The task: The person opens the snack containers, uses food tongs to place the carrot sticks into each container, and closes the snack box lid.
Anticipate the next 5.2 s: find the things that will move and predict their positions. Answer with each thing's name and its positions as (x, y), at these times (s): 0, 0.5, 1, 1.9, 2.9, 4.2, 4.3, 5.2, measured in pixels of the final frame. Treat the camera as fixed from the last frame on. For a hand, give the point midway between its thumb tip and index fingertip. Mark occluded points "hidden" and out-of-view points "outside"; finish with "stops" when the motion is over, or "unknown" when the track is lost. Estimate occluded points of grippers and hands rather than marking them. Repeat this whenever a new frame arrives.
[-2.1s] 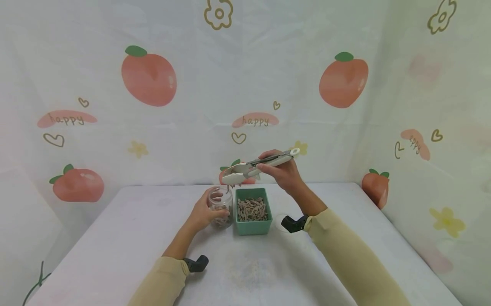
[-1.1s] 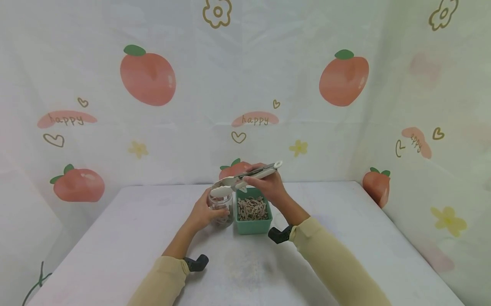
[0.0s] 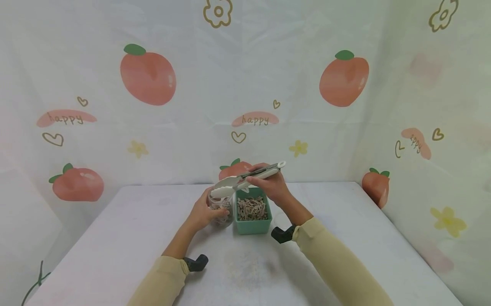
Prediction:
white-tipped metal tongs: (248, 177) (256, 174) (272, 173) (276, 190) (268, 195) (268, 195) (267, 195) (274, 190)
right hand: (245, 175) (256, 172) (269, 172) (274, 190) (264, 197) (263, 196) (262, 195) (270, 188)

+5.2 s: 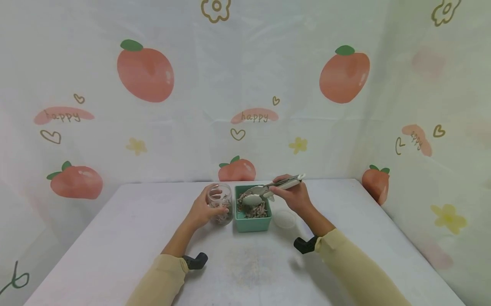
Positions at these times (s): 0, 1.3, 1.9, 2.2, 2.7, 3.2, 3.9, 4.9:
white-tipped metal tongs: (273, 188) (269, 166) (252, 169) (249, 172) (250, 177) (251, 174) (267, 173) (278, 184)
bunch of pale brown food sticks: (247, 198) (236, 174) (219, 177) (218, 181) (219, 188) hidden hidden hidden
right hand: (269, 186) (265, 164) (249, 167) (246, 170) (247, 174) (250, 171) (265, 170) (273, 182)

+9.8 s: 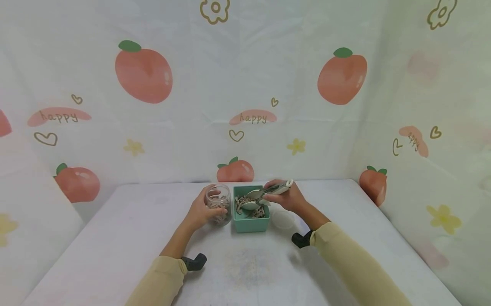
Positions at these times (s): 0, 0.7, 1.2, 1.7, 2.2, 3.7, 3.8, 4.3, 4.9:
white-tipped metal tongs: (267, 193) (270, 189) (276, 184) (277, 182) (278, 178) (248, 172) (248, 173) (250, 174) (251, 178)
bunch of pale brown food sticks: (246, 201) (246, 200) (247, 194) (246, 191) (243, 185) (213, 180) (213, 181) (214, 181) (216, 185)
right hand: (262, 194) (264, 191) (270, 184) (273, 182) (272, 176) (244, 171) (244, 172) (245, 172) (247, 176)

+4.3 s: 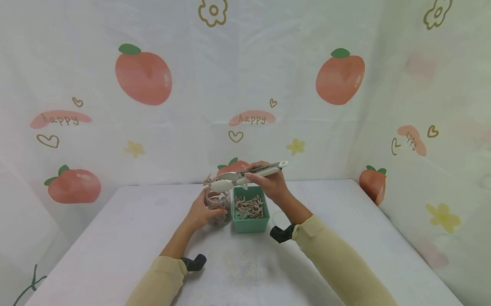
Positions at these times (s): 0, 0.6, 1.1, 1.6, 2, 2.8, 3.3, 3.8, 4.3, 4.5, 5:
white-tipped metal tongs: (249, 174) (250, 179) (251, 181) (249, 181) (250, 179) (254, 179) (269, 177) (276, 181) (275, 182) (275, 182) (273, 186)
bunch of pale brown food sticks: (213, 182) (216, 185) (216, 187) (216, 191) (217, 198) hidden hidden hidden hidden hidden hidden
right hand: (244, 173) (246, 177) (247, 179) (246, 179) (247, 178) (252, 177) (266, 174) (272, 179) (272, 179) (272, 179) (267, 187)

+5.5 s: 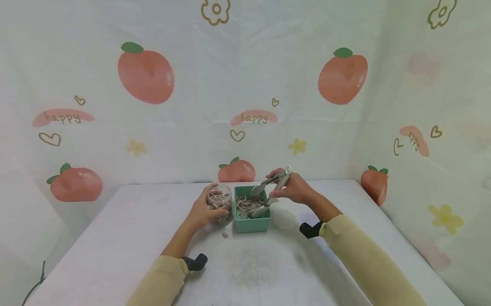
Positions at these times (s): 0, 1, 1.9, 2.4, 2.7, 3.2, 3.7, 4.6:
white-tipped metal tongs: (272, 188) (270, 190) (269, 190) (274, 186) (272, 188) (271, 191) (272, 187) (277, 176)
bunch of pale brown food sticks: hidden (251, 202) (248, 201) (248, 197) (248, 199) (249, 201) (248, 197) (245, 183)
right hand: (267, 187) (265, 194) (265, 192) (268, 187) (267, 190) (265, 193) (267, 188) (272, 175)

